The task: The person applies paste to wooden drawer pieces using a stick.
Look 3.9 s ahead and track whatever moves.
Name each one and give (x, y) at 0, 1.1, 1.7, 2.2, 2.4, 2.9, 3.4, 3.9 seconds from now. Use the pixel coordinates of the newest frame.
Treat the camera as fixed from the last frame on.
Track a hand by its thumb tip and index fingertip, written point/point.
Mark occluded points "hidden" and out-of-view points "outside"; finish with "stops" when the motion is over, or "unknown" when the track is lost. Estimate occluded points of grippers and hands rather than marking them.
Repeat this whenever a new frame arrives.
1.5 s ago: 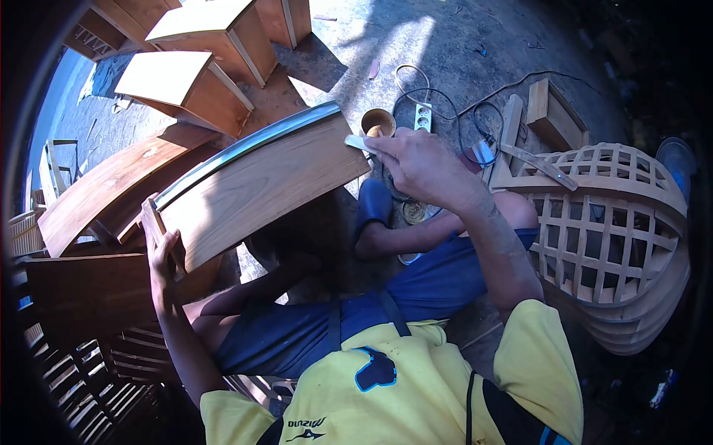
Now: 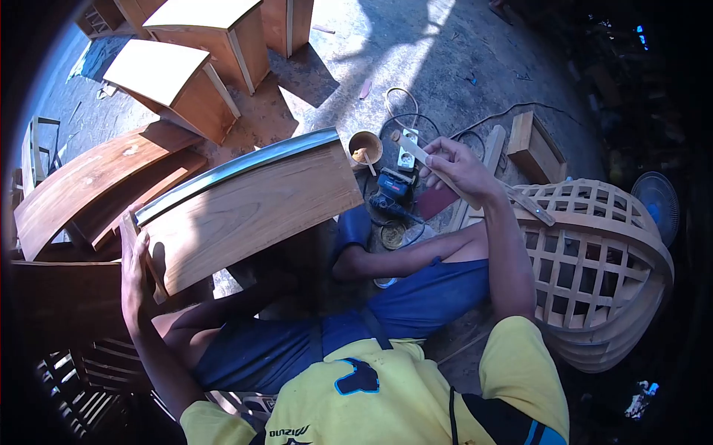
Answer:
flat pale applicator stick: (417, 152) (373, 203) (375, 209) (378, 203) (371, 195) (377, 219) (366, 216) (403, 205)
right hand: (427, 161)/(419, 151) (396, 229)/(385, 204) (399, 234)/(388, 209) (397, 235)/(388, 208) (390, 224)/(383, 201) (401, 244)/(389, 220) (393, 243)/(383, 219) (410, 222)/(396, 203)

